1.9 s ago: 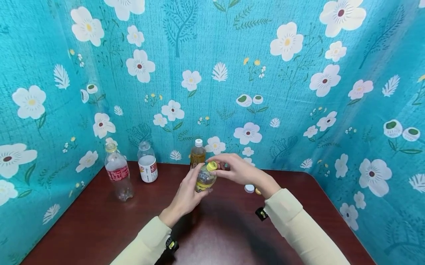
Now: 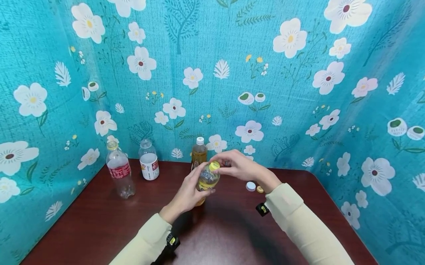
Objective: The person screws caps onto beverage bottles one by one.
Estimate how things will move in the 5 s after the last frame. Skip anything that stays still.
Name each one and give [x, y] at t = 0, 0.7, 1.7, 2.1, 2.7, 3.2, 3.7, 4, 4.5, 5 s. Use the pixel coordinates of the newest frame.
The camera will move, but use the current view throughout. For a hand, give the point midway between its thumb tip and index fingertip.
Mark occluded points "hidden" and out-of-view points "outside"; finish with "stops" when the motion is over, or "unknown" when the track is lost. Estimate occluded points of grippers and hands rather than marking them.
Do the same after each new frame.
yellow-label plastic tea bottle: [206, 183] [207, 184] [204, 183] [203, 182] [208, 174] [211, 168] [213, 166] stops
bright yellow bottle cap: [214, 166] [214, 167] [209, 163] [208, 162] [209, 153] [210, 150] [214, 146] stops
left hand: [215, 177] [215, 177] [212, 174] [212, 173] [214, 165] [216, 159] [218, 156] [218, 155] [219, 154] [211, 155]
right hand: [214, 169] [214, 170] [210, 164] [217, 162] [242, 162] [251, 174] [257, 181] [258, 183] [259, 187] [261, 189]

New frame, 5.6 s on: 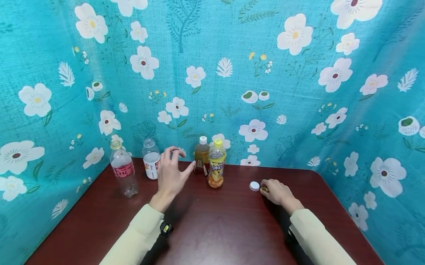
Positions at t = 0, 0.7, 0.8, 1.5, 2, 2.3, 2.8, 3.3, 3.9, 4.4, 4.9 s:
clear cola bottle with red label: [124, 171] [124, 171] [124, 171] [124, 171] [123, 168] [123, 167] [123, 168] [134, 170] [157, 170] [176, 173] [189, 176]
golden yellow bottle cap: [264, 189] [264, 190] [263, 190] [264, 189] [265, 188] [265, 188] [266, 187] [264, 184] [261, 177] [257, 173] [253, 168]
left hand: [193, 160] [146, 154] [139, 153] [123, 156] [125, 155] [125, 155] [126, 156] [138, 157] [166, 160] [186, 164] [199, 167]
right hand: [264, 191] [266, 192] [266, 191] [268, 192] [265, 189] [266, 190] [267, 190] [265, 187] [261, 179] [256, 176] [253, 171]

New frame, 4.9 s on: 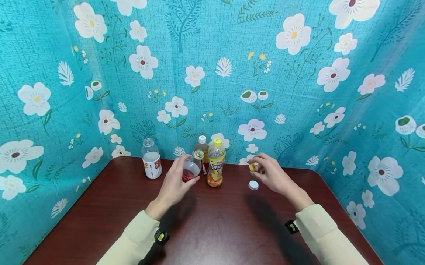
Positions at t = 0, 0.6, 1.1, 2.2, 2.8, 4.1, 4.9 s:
clear cola bottle with red label: [189, 174] [197, 176] [203, 179] stops
golden yellow bottle cap: [252, 167] [243, 161] [236, 158] [222, 160] [221, 160] stops
left hand: [199, 167] [208, 170] [214, 174] [215, 176] stops
right hand: [252, 170] [243, 163] [237, 161] [223, 163] [221, 163] [220, 166] [218, 166]

